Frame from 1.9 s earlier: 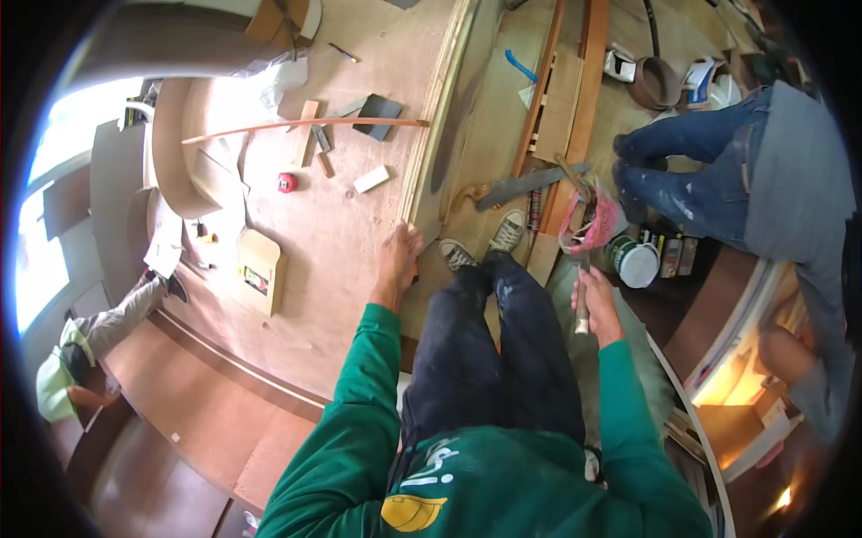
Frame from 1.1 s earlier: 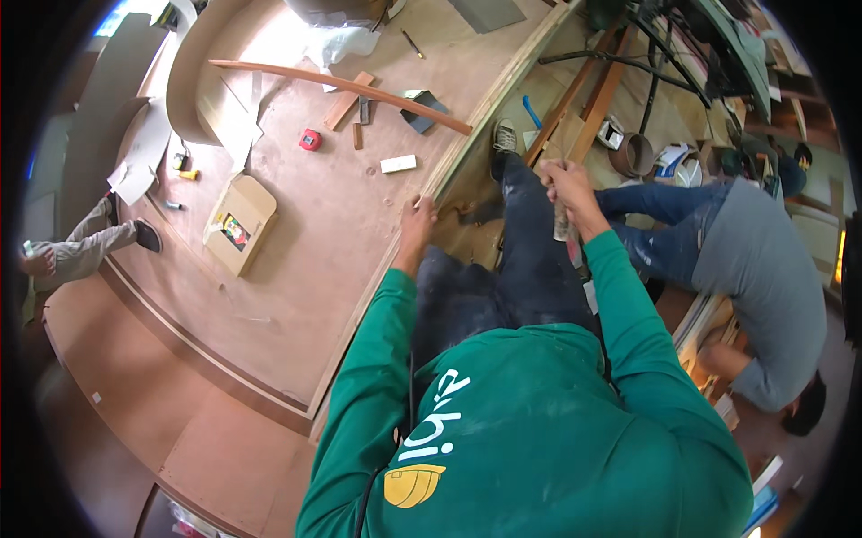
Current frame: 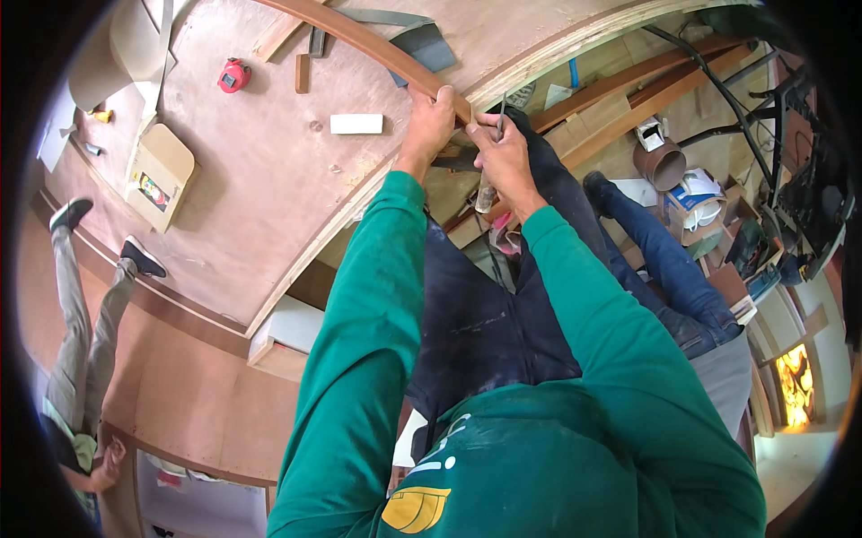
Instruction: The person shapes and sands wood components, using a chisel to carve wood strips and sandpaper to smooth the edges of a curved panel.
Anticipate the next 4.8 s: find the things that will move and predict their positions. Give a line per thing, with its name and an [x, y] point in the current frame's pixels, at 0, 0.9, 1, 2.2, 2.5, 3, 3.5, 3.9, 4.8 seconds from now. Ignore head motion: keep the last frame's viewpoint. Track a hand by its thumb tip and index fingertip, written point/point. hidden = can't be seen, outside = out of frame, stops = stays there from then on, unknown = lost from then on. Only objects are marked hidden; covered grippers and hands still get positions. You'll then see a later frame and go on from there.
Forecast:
chisel with wooden handle: [493, 155] [515, 166] [517, 167] [479, 188] [479, 189] [488, 170] [511, 157] [528, 146] [521, 148]
long reddish-brown wood strip: [353, 34] [364, 50] [367, 49] [329, 25] [324, 18] [304, 17] [300, 21] [356, 37] [358, 43]
left hand: [449, 89]/[425, 81] [449, 86]/[443, 88] [448, 85]/[447, 90] [447, 126]/[452, 88] [456, 119]/[453, 100] [458, 121]/[448, 106] [474, 126]/[447, 84] [442, 131]/[487, 125] [450, 115]/[468, 116]
right hand: [469, 126]/[478, 118] [492, 134]/[499, 122] [492, 134]/[501, 123] [481, 163]/[475, 160] [484, 167]/[477, 158] [488, 156]/[482, 143] [508, 145]/[498, 133] [520, 138]/[509, 129] [504, 137]/[500, 137]

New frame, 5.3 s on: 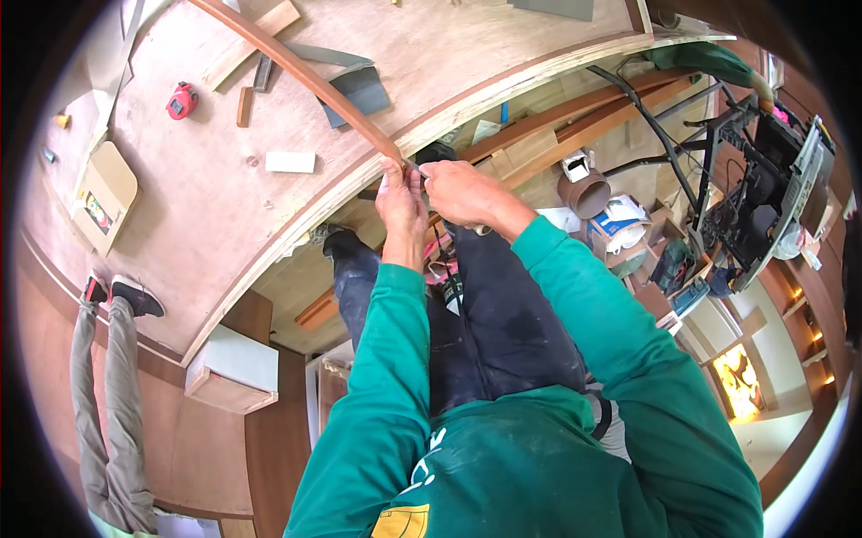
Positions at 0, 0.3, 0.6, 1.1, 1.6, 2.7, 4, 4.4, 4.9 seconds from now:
chisel with wooden handle: [448, 194] [445, 191] [443, 189] [447, 193] [445, 191] [451, 195] [442, 185] [435, 183] [437, 178]
long reddish-brown wood strip: [294, 65] [301, 69] [303, 71] [309, 76] [311, 79] [324, 86] [309, 73] [304, 75] [298, 65]
right hand: [430, 185]/[433, 186] [422, 179]/[429, 190] [426, 178]/[428, 184] [427, 180]/[425, 183] [423, 178]/[426, 186] [430, 178]/[424, 170] [423, 180]/[425, 180] [423, 172]/[422, 172] [420, 171]/[423, 171]

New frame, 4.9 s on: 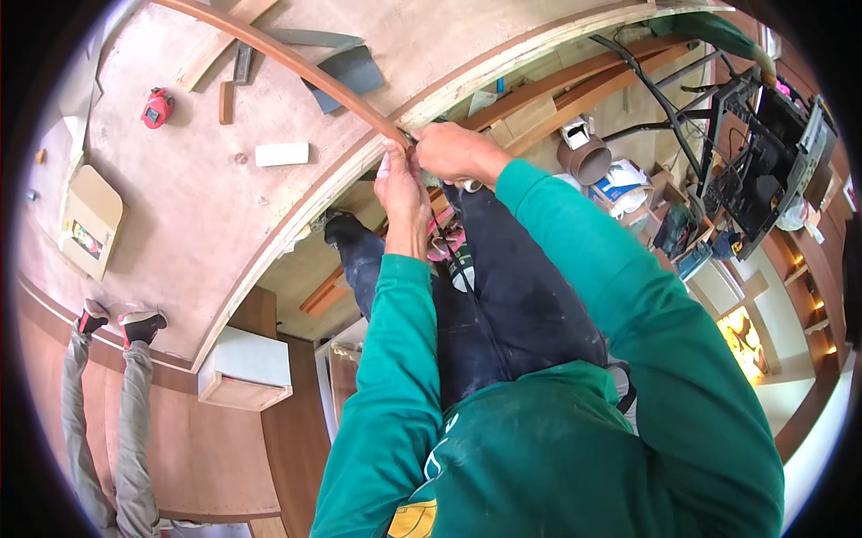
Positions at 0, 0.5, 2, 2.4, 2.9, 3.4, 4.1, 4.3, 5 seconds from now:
chisel with wooden handle: [440, 156] [454, 176] [447, 172] [450, 174] [445, 178] [445, 176] [445, 172] [440, 162] [435, 171]
long reddish-brown wood strip: [280, 52] [275, 53] [267, 51] [283, 60] [256, 49] [251, 49] [261, 45] [260, 38] [248, 44]
right hand: [423, 150]/[424, 150] [434, 167]/[435, 171] [428, 154]/[423, 155] [425, 157]/[421, 155] [419, 151]/[415, 147] [422, 158]/[419, 156] [422, 156]/[421, 161] [424, 161]/[425, 162] [420, 164]/[419, 162]

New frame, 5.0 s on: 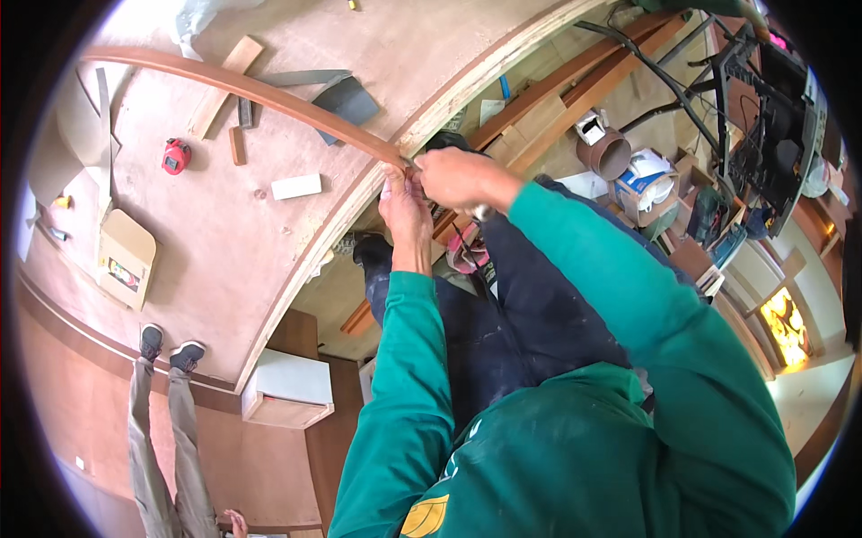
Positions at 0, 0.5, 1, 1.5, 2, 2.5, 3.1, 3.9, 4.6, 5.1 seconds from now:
chisel with wooden handle: [444, 184] [447, 188] [440, 189] [440, 178] [448, 198] [444, 197] [469, 204] [420, 176] [434, 153] [441, 152]
long reddish-brown wood strip: [246, 87] [245, 87] [246, 86] [241, 90] [242, 91] [250, 84] [257, 77] [270, 54] [290, 31] [299, 28]
left hand: [386, 163]/[401, 155] [387, 159]/[403, 154] [385, 163]/[404, 158] [379, 166]/[395, 159] [378, 165]/[393, 165] [404, 170]/[385, 159] [399, 162]/[395, 146] [422, 142]/[423, 112] [452, 124]/[438, 81] [449, 116]/[437, 84]
right hand: [427, 179]/[428, 177] [432, 183]/[434, 185] [424, 183]/[426, 182] [426, 167]/[433, 166] [438, 179]/[430, 169] [432, 177]/[430, 172] [457, 188]/[453, 196] [417, 151]/[410, 146] [430, 129]/[422, 115] [430, 130]/[422, 118]

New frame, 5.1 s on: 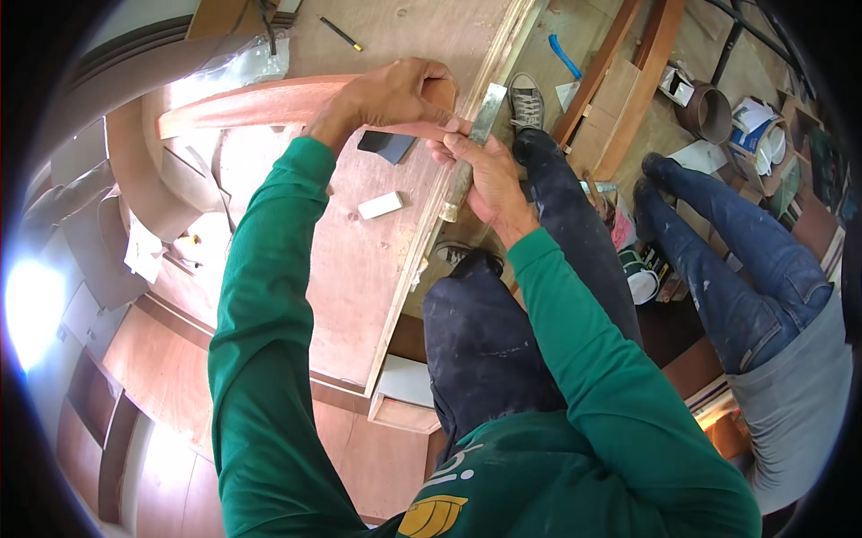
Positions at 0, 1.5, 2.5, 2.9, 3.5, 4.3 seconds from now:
chisel with wooden handle: [473, 152] [472, 154] [563, 164] [613, 171] [686, 180] [602, 173]
long reddish-brown wood strip: [296, 100] [304, 94] [321, 101] [335, 115] [427, 179] [360, 261]
left hand: [455, 117]/[443, 91] [454, 106]/[458, 94] [448, 104]/[441, 93] [536, 117]/[513, 103] [657, 107]/[638, 107] [438, 188]/[423, 194]
right hand: [449, 135]/[446, 126] [458, 133]/[451, 128] [551, 141]/[541, 135] [603, 147]/[606, 141] [685, 155]/[680, 150] [591, 150]/[586, 142]

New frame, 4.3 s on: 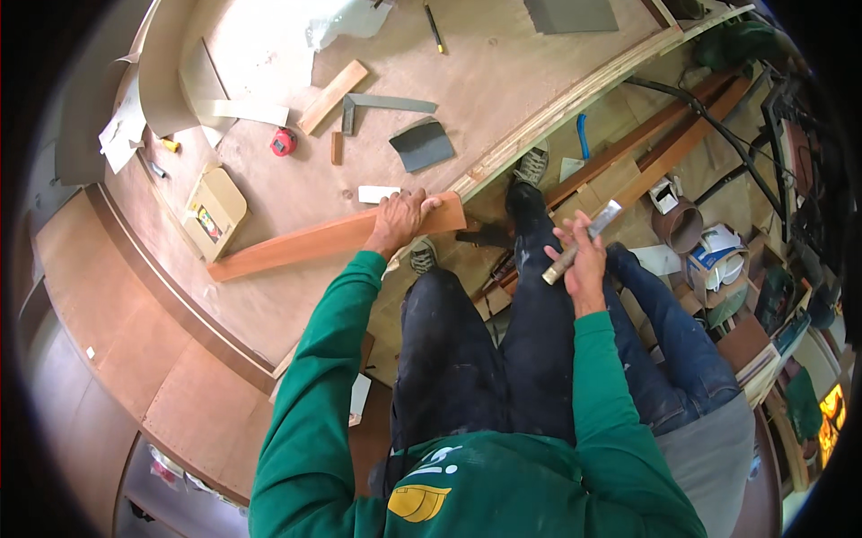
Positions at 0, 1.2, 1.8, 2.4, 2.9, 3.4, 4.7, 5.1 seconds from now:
chisel with wooden handle: [582, 242] [560, 248] [515, 216] [513, 207] [542, 242] [560, 256] [568, 293] [562, 350]
long reddish-brown wood strip: [337, 238] [377, 247] [401, 218] [403, 221] [376, 241] [335, 177] [320, 170] [331, 156]
left hand: [438, 201]/[419, 201] [460, 174]/[444, 185] [483, 147]/[465, 156] [486, 158]/[471, 164] [524, 178]/[504, 174] [488, 206]/[475, 184] [453, 209]/[432, 170] [345, 281]/[331, 259]
right hand: [582, 220]/[577, 213] [558, 227]/[552, 219] [514, 191]/[514, 189] [506, 187]/[502, 188] [552, 218]/[541, 217] [572, 235]/[559, 230] [579, 276]/[566, 264] [577, 338]/[569, 318]

